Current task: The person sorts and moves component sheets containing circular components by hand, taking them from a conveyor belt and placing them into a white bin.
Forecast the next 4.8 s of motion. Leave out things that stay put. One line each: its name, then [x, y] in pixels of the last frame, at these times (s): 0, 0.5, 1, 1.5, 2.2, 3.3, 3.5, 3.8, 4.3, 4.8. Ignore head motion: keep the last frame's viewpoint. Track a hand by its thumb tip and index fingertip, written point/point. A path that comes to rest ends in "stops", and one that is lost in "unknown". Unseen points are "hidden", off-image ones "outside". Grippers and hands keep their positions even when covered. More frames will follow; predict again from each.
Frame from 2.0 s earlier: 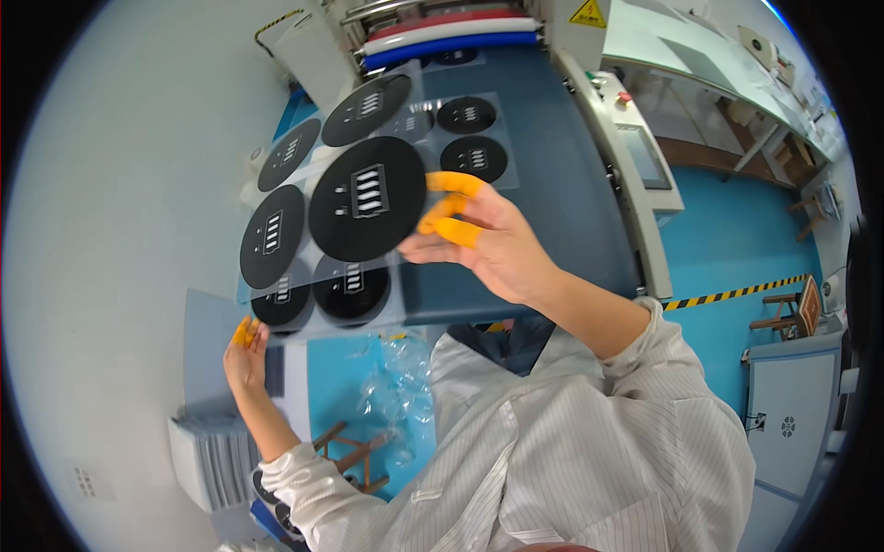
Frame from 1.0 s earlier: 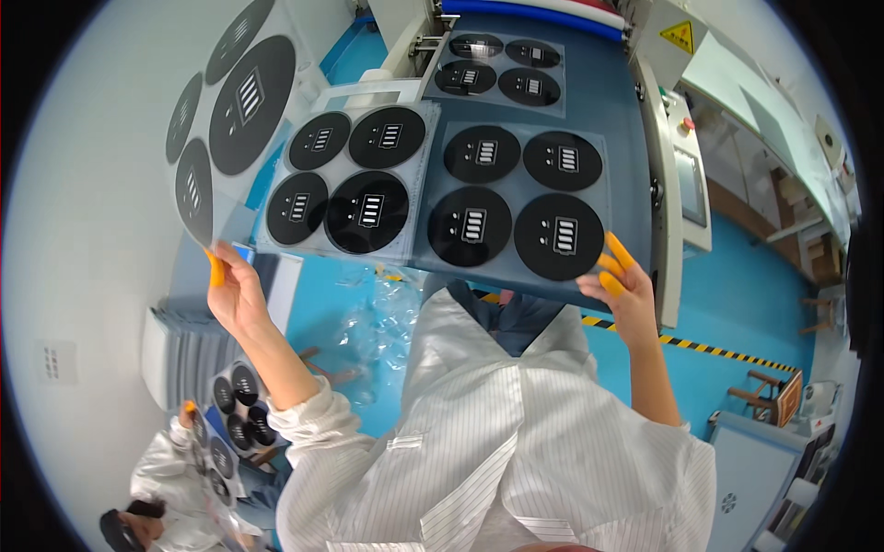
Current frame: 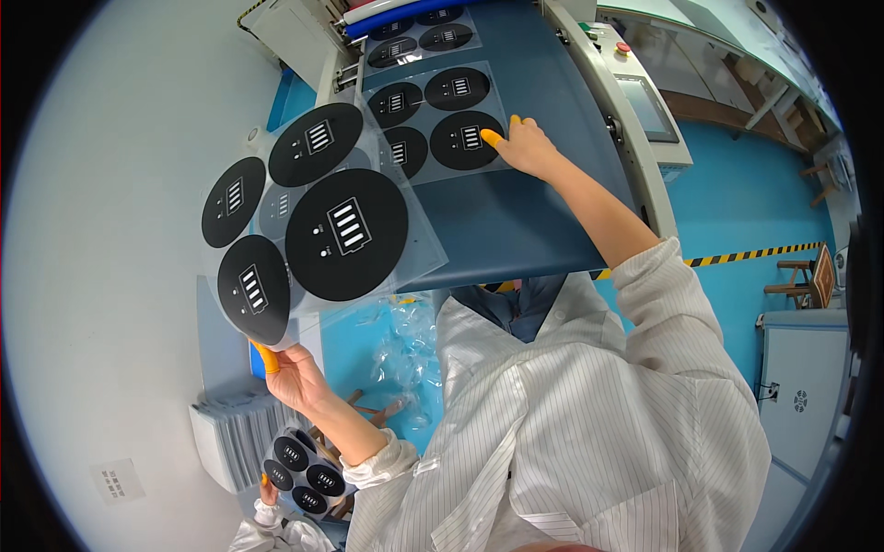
clear sheet with four black discs: [428, 120] [428, 96] [429, 73] [429, 73] [429, 73] [429, 73] [429, 73] [429, 73] hidden hidden
clear sheet with four black discs: [276, 214] [393, 172] [533, 127] [518, 171] [469, 191] hidden hidden [426, 83] stops
clear sheet with four black discs: [316, 220] [316, 220] [316, 220] [316, 220] [262, 200] [407, 160] [489, 144] [549, 148] [542, 165] [504, 196]
clear sheet with four black discs: hidden hidden hidden hidden [313, 223] [313, 223] [313, 223] [313, 223] [313, 223] [262, 203]
left hand: [260, 346]/[255, 332] [312, 307]/[310, 285] [257, 317]/[256, 314] [260, 313]/[259, 316] [217, 317]/[214, 302] [297, 293]/[292, 267] [340, 277]/[343, 252] [308, 277]/[312, 263] [257, 303]/[256, 302] [210, 310]/[210, 302]
right hand: [499, 142]/[514, 135] [553, 160]/[531, 142] [643, 168]/[625, 148] [615, 179]/[603, 166] [574, 207]/[563, 171] [552, 142]/[526, 131] [599, 154]/[577, 137] [649, 167]/[625, 147] [637, 170]/[616, 154] [601, 192]/[587, 173]

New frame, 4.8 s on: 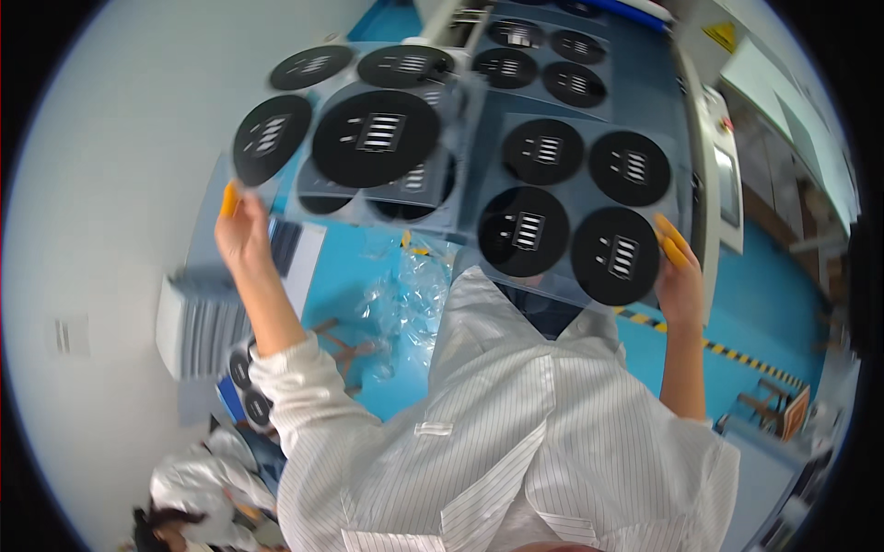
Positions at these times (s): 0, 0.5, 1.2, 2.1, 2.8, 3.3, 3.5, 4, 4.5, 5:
clear sheet with four black discs: [577, 200] [506, 177] [508, 165] hidden [554, 73] stops
clear sheet with four black discs: [338, 99] [319, 86] [321, 120] [521, 207] [638, 198] [626, 224] [610, 240] [567, 254] [517, 216] [531, 172]
clear sheet with four black discs: [380, 155] [380, 155] [380, 155] [380, 155] [380, 155] [380, 155] [380, 155] [380, 155] [361, 171] [369, 171]
left hand: [228, 194]/[232, 186] [217, 226]/[218, 208] [221, 254]/[222, 237] [314, 346]/[329, 316] [286, 279]/[282, 273] [280, 273]/[279, 268] [279, 273]/[275, 268] [282, 260]/[279, 260] [251, 254]/[260, 246] [252, 249]/[265, 234]
right hand: [671, 244]/[665, 220] [598, 219]/[602, 196] [603, 193]/[604, 186] [652, 310]/[645, 271] [706, 308]/[705, 285] [698, 311]/[695, 283] [689, 317]/[687, 290] [656, 319]/[654, 297] [597, 274]/[603, 251] [609, 211]/[610, 208]

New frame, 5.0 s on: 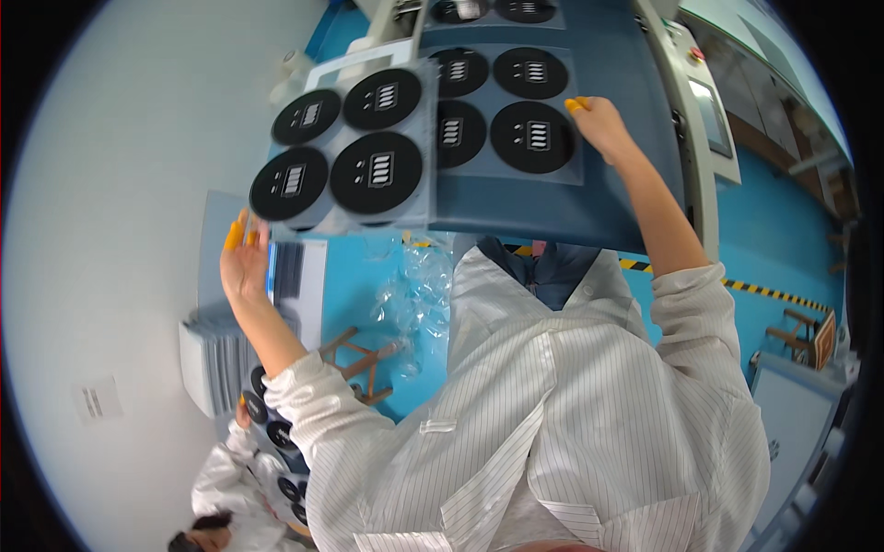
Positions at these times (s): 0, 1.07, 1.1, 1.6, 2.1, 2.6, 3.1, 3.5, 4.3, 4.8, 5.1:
clear sheet with four black discs: [490, 102] [494, 29] [494, 29] [494, 29] [494, 29] [494, 29] [494, 29] [494, 29] hidden hidden hidden
clear sheet with four black discs: [338, 142] [349, 135] [351, 131] [509, 43] [575, 151] [494, 156] [487, 121] [493, 99] [496, 58] [497, 31] [497, 31]
clear sheet with four black discs: hidden [341, 194] [341, 194] [329, 165] [287, 120] [236, 126] [275, 113] [331, 126] [569, 86] [587, 133] [571, 159]
left hand: [234, 227]/[245, 212] [258, 238]/[263, 221] [260, 237]/[264, 219] [260, 234]/[271, 216] [237, 232]/[234, 217] [227, 271]/[222, 263] [235, 256]/[232, 245] [266, 253]/[264, 237] [285, 234]/[280, 232] [273, 237]/[270, 232] [257, 233]/[265, 219]
right hand: [572, 106]/[576, 109] [432, 174]/[415, 153] [433, 171]/[415, 145] [673, 131]/[653, 98] [681, 246]/[676, 208] [598, 231]/[593, 194] [575, 189]/[576, 182] [578, 142]/[579, 141] [684, 152]/[667, 132] [691, 184]/[675, 166] [671, 198]/[658, 173]

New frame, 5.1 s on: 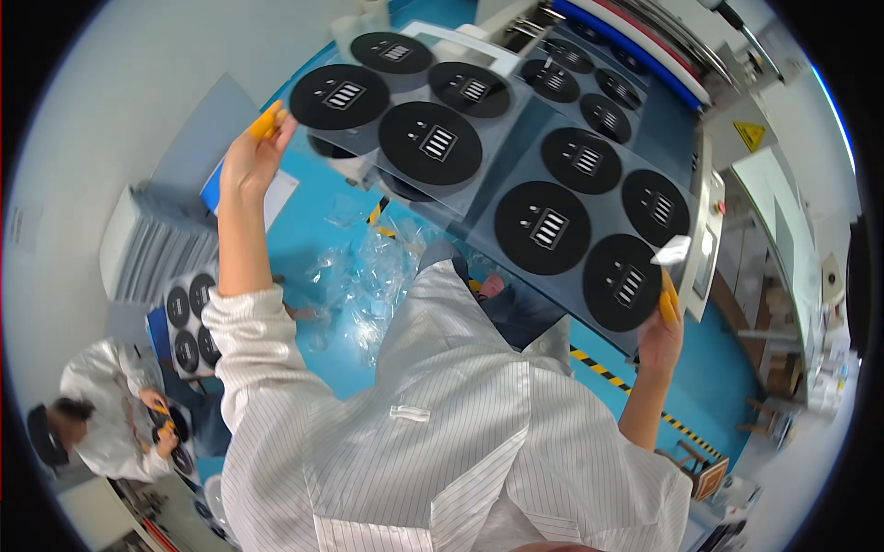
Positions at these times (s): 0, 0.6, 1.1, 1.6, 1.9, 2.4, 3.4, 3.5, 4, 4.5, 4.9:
clear sheet with four black discs: [602, 224] [536, 186] [537, 175] [553, 171] [570, 117] stops
clear sheet with four black discs: [403, 97] [370, 29] [396, 56] [372, 110] [451, 145] [623, 192] [608, 232] [605, 235] [553, 233] [516, 191] [535, 161]
clear sheet with four black discs: hidden [402, 115] [402, 115] [402, 115] [402, 115] [402, 115] [402, 115] [402, 115] [392, 106] [308, 38] [383, 70]
left hand: [266, 119]/[282, 110] [230, 142]/[234, 131] [235, 140]/[244, 126] [212, 220]/[219, 202] [244, 223]/[254, 192] [364, 199]/[380, 181] [281, 171]/[275, 170] [284, 169]/[275, 169] [238, 140]/[251, 133] [187, 172]/[194, 150] [235, 167]/[246, 147]
right hand: [670, 301]/[668, 276] [594, 251]/[598, 230] [596, 232]/[599, 232] [611, 233]/[617, 233] [619, 284]/[598, 254] [687, 317]/[689, 283] [667, 324]/[667, 298] [665, 319]/[664, 295] [627, 306]/[632, 283] [588, 255]/[593, 237] [599, 204]/[605, 205]

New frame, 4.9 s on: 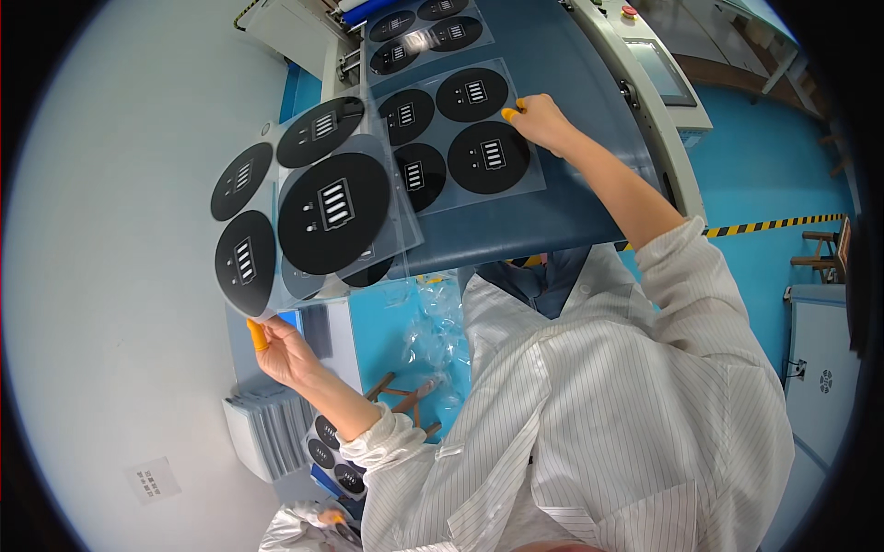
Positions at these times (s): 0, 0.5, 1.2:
clear sheet with four black discs: [446, 134] [427, 109] [396, 71]
clear sheet with four black discs: [280, 193] [394, 143] [556, 106]
left hand: [248, 325]/[244, 309] [300, 288]/[299, 278] [304, 312]/[304, 303]
right hand: [510, 114]/[520, 108] [524, 122]/[502, 111] [655, 129]/[635, 109]

